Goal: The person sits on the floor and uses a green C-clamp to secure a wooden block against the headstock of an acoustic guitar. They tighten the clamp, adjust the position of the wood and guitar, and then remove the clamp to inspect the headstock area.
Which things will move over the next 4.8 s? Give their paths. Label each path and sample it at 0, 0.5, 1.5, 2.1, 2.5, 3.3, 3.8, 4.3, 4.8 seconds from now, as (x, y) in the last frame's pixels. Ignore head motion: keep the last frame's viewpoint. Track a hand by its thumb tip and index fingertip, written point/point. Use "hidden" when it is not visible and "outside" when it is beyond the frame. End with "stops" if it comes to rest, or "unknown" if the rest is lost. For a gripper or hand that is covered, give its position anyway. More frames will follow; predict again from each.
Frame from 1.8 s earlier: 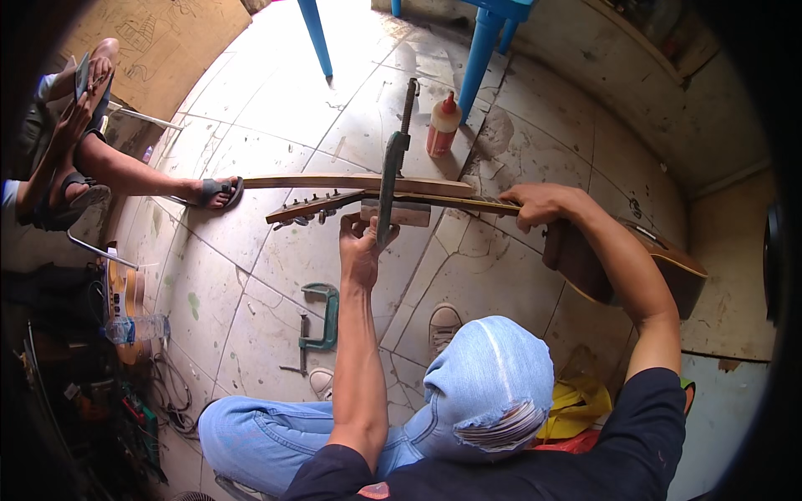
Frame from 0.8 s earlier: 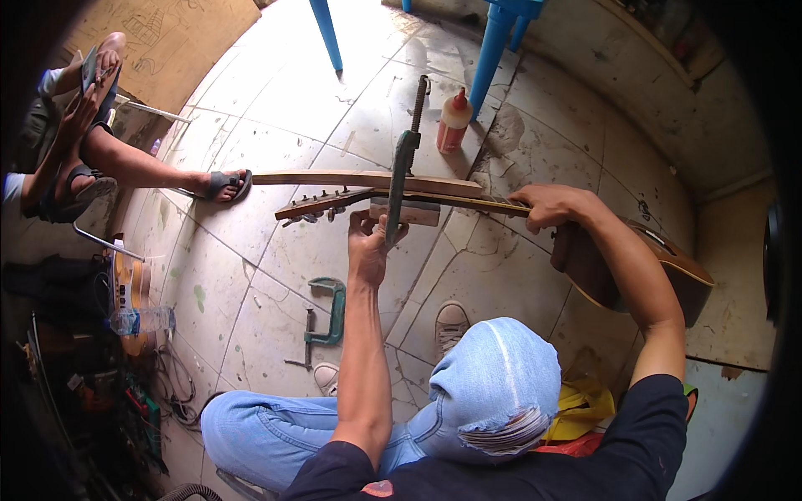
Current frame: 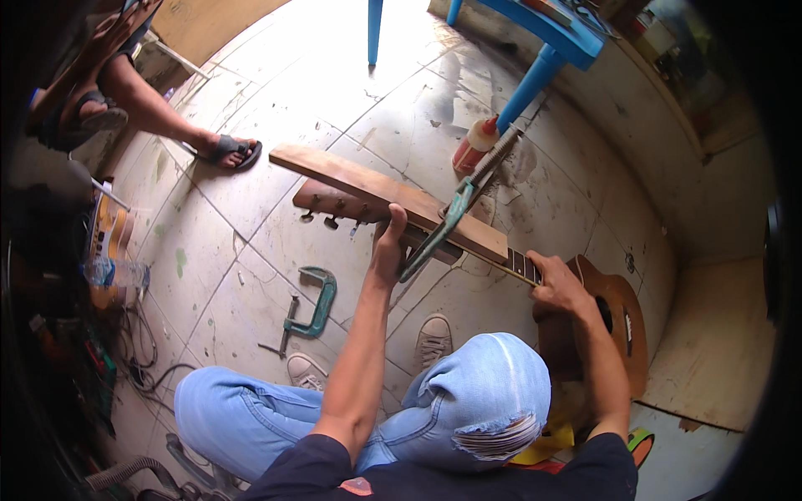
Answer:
acoustic guitar: (574, 307) (568, 317) (546, 317) (552, 321) (548, 315) (556, 315) (563, 312) (567, 318) (570, 316)
long wooden plank: (391, 194) (386, 207) (386, 208) (386, 211) (384, 220) (388, 226) (394, 246) (396, 237) (403, 217)
green C-clamp: (454, 213) (453, 255) (442, 262) (461, 261) (440, 260) (444, 271) (446, 268) (451, 262) (441, 245)
left hand: (393, 206)/(420, 200) (409, 218)/(425, 197) (415, 226)/(427, 210) (419, 234)/(431, 209) (414, 244)/(426, 220) (416, 245)/(425, 217) (401, 251)/(403, 230) (394, 241)/(407, 219) (410, 220)/(422, 200)
right hand: (534, 286)/(533, 269) (521, 298)/(525, 278) (488, 219)/(507, 213) (533, 241)/(501, 218) (466, 227)/(498, 215) (524, 287)/(515, 267) (454, 275)/(472, 274) (457, 219)/(451, 248) (501, 241)/(490, 202)

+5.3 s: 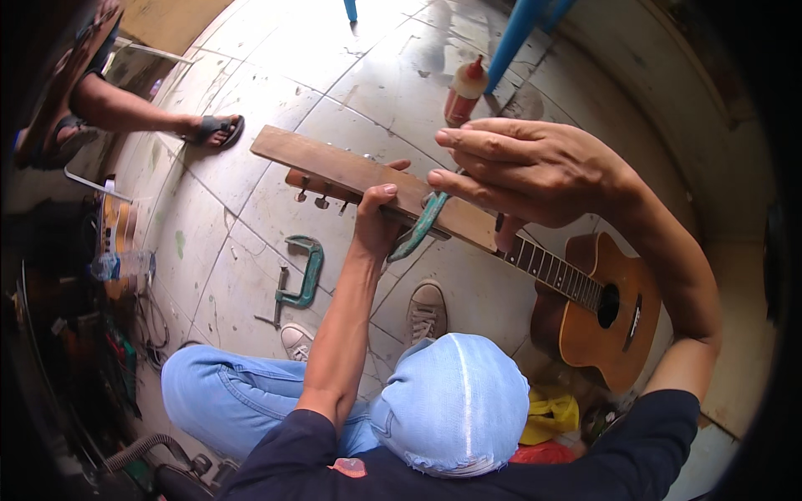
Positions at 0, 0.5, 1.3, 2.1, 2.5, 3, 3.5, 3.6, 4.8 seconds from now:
acoustic guitar: (576, 286) (581, 282) (578, 263) (574, 243) (558, 226) (555, 226) (559, 223) (559, 224) (567, 251)
long wooden plank: (376, 180) (381, 172) (385, 166) (384, 178) (382, 181) (384, 181) (384, 180) (384, 179) (391, 174)
green C-clamp: (427, 218) (436, 199) (449, 165) (437, 161) (433, 162) (433, 162) (436, 161) (439, 161) (446, 177)
left hand: (388, 187)/(408, 165) (399, 178)/(409, 171) (404, 154)/(410, 162) (392, 156)/(405, 168) (390, 157)/(406, 171) (390, 160)/(406, 169) (387, 161)/(405, 168) (387, 162)/(405, 169) (410, 202)/(421, 187)
right hand: (495, 225)/(429, 177) (456, 152)/(494, 141) (433, 53)/(468, 84) (434, 76)/(441, 87) (431, 84)/(442, 92) (431, 84)/(445, 91) (435, 84)/(448, 92) (438, 83)/(449, 90) (471, 78)/(479, 83)

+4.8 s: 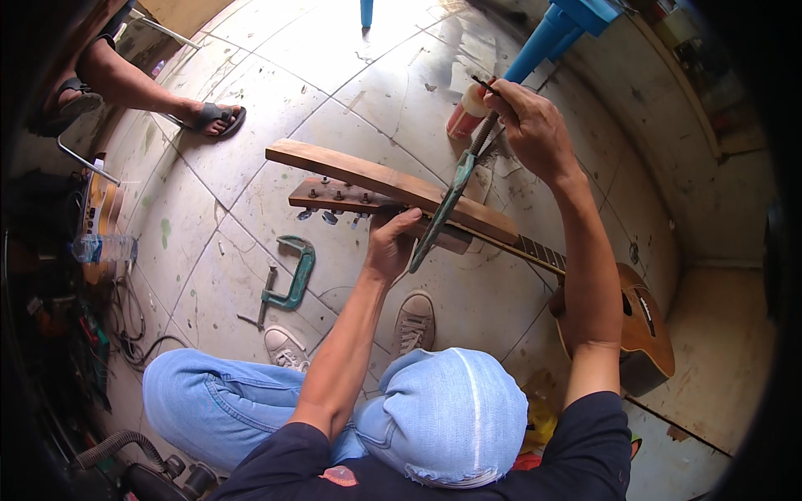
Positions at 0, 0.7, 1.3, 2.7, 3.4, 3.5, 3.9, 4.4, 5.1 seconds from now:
acoustic guitar: (560, 269) (589, 305) (562, 277) (549, 292) (552, 285) (551, 285) (508, 287) (515, 295) (546, 291)
long wooden plank: (396, 183) (382, 190) (380, 204) (392, 199) (389, 199) (389, 198) (392, 198) (394, 199) (379, 213)
green C-clamp: (455, 190) (460, 217) (421, 227) (409, 229) (407, 231) (406, 231) (408, 230) (407, 227) (403, 236)
left hand: (413, 212)/(423, 199) (370, 209)/(404, 186) (372, 229)/(388, 185) (356, 238)/(379, 197) (355, 241)/(377, 199) (354, 241)/(377, 199) (354, 240)/(377, 198) (356, 235)/(376, 195) (363, 222)/(382, 220)
right hand: (490, 98)/(496, 104) (463, 205)/(483, 203) (465, 251)/(466, 226) (448, 262)/(437, 243) (445, 257)/(428, 237) (444, 255)/(428, 238) (436, 251)/(414, 229) (457, 257)/(443, 239) (467, 215)/(464, 208)

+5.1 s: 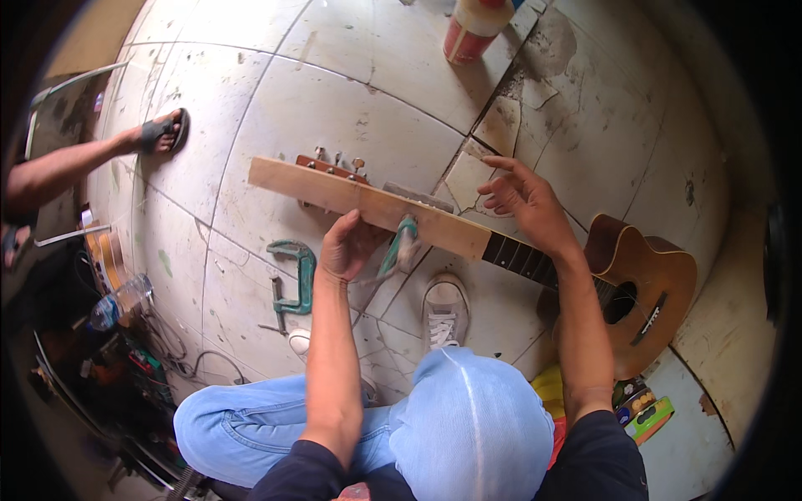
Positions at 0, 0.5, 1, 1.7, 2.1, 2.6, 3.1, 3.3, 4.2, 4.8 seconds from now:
acoustic guitar: (595, 288) (578, 297) stops
green C-clamp: (296, 282) (296, 282) (306, 270) (345, 336) (461, 323) (509, 283) (491, 253) (484, 252) (471, 257) (460, 264)
left hand: (354, 211)/(382, 191) (238, 244)/(222, 228) (309, 300)/(294, 287) (346, 350)/(337, 340) (351, 303)/(360, 301) (440, 342)/(445, 306) (462, 293)/(465, 266) (459, 293)/(465, 267) (446, 290)/(459, 263) (438, 286)/(456, 263)
right hand: (491, 184)/(486, 166) (450, 317)/(450, 301) (389, 320)/(394, 304) (358, 343)/(355, 326) (451, 348)/(435, 328) (490, 289)/(491, 282) (469, 273)/(467, 262) (472, 277)/(473, 263) (505, 268)/(476, 268) (480, 260)/(460, 248)

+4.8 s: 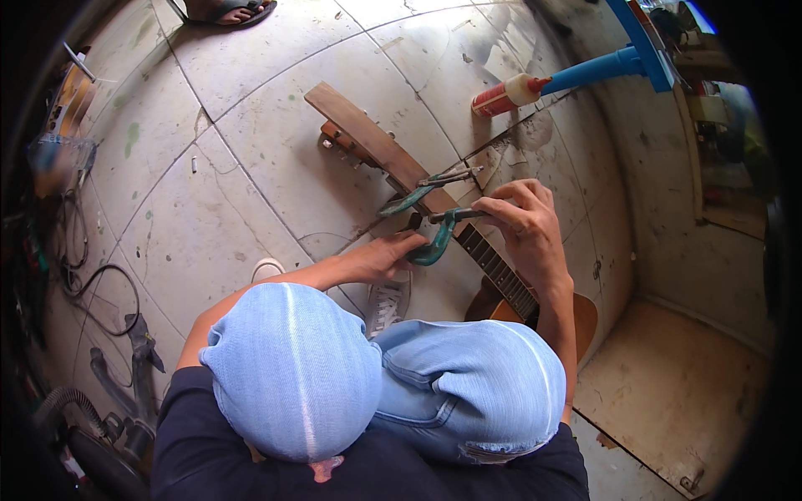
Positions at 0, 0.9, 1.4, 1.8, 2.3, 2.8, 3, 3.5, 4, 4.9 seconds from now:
left hand: (400, 265)/(427, 245) (405, 262)/(430, 236) (404, 262)/(432, 238) (402, 263)/(429, 240) (401, 262)/(424, 236) (393, 262)/(415, 237) (391, 261)/(412, 236) stops
right hand: (488, 213)/(482, 198) (493, 206)/(491, 179) (501, 208)/(495, 194) (500, 219)/(490, 206) (489, 207)/(493, 196) (486, 205)/(509, 199) (477, 198)/(504, 192) (488, 202)/(486, 168) (486, 182)/(490, 188) (477, 213)/(489, 196)

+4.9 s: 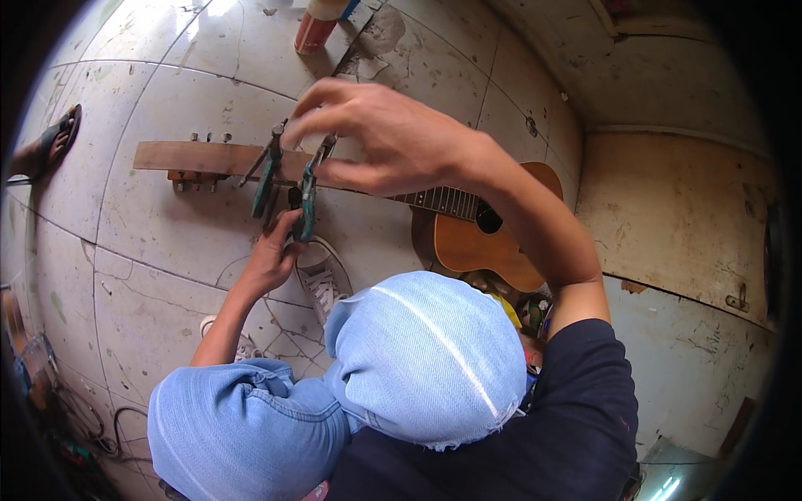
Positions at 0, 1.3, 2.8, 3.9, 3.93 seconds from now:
left hand: (298, 248)/(302, 214) (302, 247)/(313, 209) (307, 232)/(305, 209) (316, 220)/(310, 209) (317, 220)/(311, 209)
right hand: (310, 168)/(317, 139) (319, 155)/(344, 153) (293, 166)/(300, 113) (287, 160)/(281, 117) (286, 162)/(284, 117)

